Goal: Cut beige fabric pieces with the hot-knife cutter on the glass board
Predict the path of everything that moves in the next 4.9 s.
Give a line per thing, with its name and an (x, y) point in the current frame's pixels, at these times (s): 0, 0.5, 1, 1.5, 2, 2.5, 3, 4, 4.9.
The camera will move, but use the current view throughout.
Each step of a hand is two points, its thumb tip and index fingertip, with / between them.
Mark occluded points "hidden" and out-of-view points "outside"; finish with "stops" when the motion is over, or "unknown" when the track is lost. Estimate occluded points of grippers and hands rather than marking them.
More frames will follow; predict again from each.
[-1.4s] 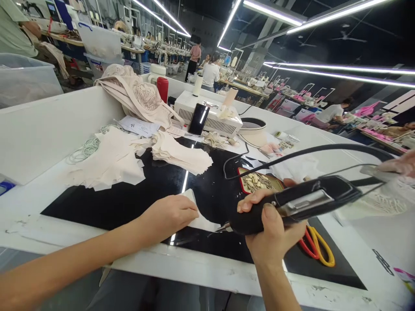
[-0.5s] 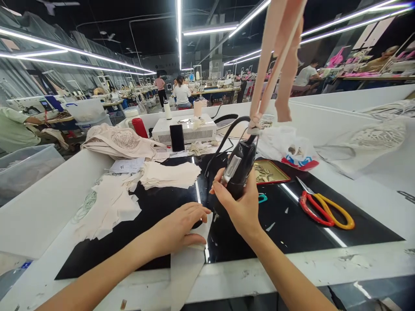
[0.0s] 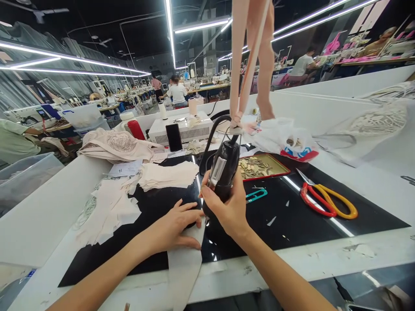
black hot-knife cutter: (222, 173) (209, 178) (212, 176) (219, 175) (220, 176) (221, 181) (220, 187) (216, 192) (219, 193)
beige fabric piece: (185, 259) (183, 260) (183, 262) (183, 263) (183, 263) (183, 263) (183, 267) (192, 258) (176, 253)
left hand: (200, 252)/(199, 232) (198, 252)/(197, 231) (198, 250)/(198, 232) (198, 248)/(189, 238) (198, 249)/(188, 238) (197, 249)/(188, 237) (197, 254)/(191, 237) (190, 246)/(184, 247) (177, 223)/(191, 221)
right hand: (201, 185)/(212, 169) (189, 192)/(200, 174) (190, 191)/(202, 173) (198, 185)/(209, 177) (198, 187)/(210, 175) (197, 192)/(210, 173) (194, 201)/(209, 175) (194, 203)/(203, 187) (194, 202)/(209, 177)

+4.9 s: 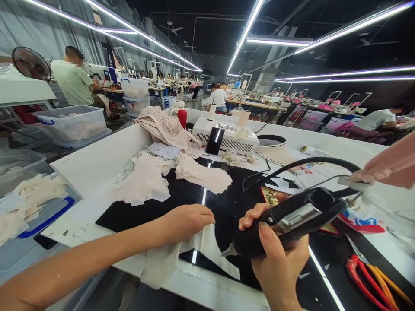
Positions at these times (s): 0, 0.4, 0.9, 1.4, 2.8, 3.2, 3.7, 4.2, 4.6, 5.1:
black hot-knife cutter: (292, 221) (306, 239) (315, 245) (296, 205) (280, 200) (290, 207) (275, 203) (280, 208) (312, 221) (317, 237)
beige fabric piece: (191, 246) (192, 248) (190, 250) (194, 252) (193, 255) (194, 256) (200, 252) (201, 252) (201, 253) (189, 236)
left hand: (199, 220)/(213, 225) (207, 224)/(210, 229) (204, 227)/(205, 231) (200, 226)/(204, 234) (199, 228)/(205, 233) (206, 233)/(204, 240) (202, 238)/(208, 243) (201, 241)/(209, 245) (204, 239)/(211, 242) (213, 253)/(218, 257)
right hand: (257, 216)/(275, 199) (267, 233)/(283, 212) (268, 231)/(287, 211) (247, 194)/(269, 180) (239, 192)/(258, 180) (247, 198)/(269, 185) (239, 198)/(259, 185) (244, 203)/(264, 189) (267, 213)/(289, 199) (272, 227)/(297, 211)

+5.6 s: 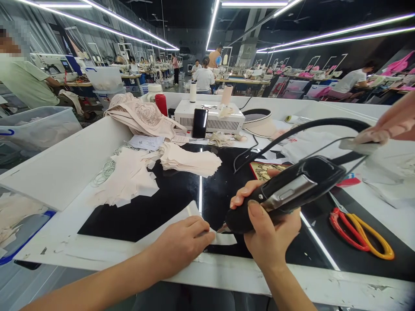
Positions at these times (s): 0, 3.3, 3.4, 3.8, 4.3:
black hot-knife cutter: (287, 193) (302, 181) stops
beige fabric piece: (185, 225) (120, 185) stops
left hand: (205, 238)/(214, 238) (152, 149)/(150, 147) (140, 151)/(137, 148) (131, 161)/(126, 159) (122, 163)/(124, 168)
right hand: (247, 196)/(267, 177) (201, 165)/(198, 163) (197, 172)/(195, 171) (186, 194)/(183, 194) (174, 200)/(174, 192)

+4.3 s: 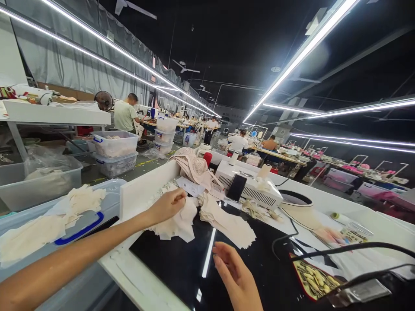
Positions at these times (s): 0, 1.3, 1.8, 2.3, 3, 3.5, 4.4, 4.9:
black hot-knife cutter: (366, 296) (366, 296) (366, 296) (366, 296) (366, 296) (366, 296) (342, 264) (332, 276)
beige fabric piece: hidden (205, 284) (201, 285) (202, 282) (218, 267) (216, 271) (217, 277) (220, 275)
left hand: (184, 200)/(183, 204) (226, 273)/(203, 269) (219, 259)/(204, 266) (219, 257)/(208, 265) outside/(231, 301) outside/(230, 309) outside outside

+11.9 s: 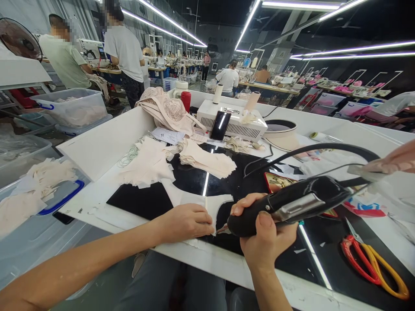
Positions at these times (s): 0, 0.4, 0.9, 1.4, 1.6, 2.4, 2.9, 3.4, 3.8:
black hot-knife cutter: (289, 206) (291, 206) (289, 208) (328, 199) (322, 190) (301, 182) stops
beige fabric piece: (196, 202) (196, 202) (197, 202) (197, 214) (196, 215) (190, 212) stops
left hand: (213, 230)/(213, 232) (212, 229)/(213, 232) (213, 234)/(216, 229) (205, 245)/(208, 243) (215, 227)/(219, 229) (233, 220)/(229, 220) (233, 215)/(229, 220) (232, 213)/(223, 221) (230, 212)/(221, 222)
right hand: (258, 206)/(272, 188) (257, 206)/(271, 188) (254, 208)/(269, 191) (291, 197)/(304, 184) (291, 187)/(302, 179) (272, 183)/(283, 177) (271, 182)/(282, 181) (271, 183)/(282, 185) (269, 182)/(280, 184)

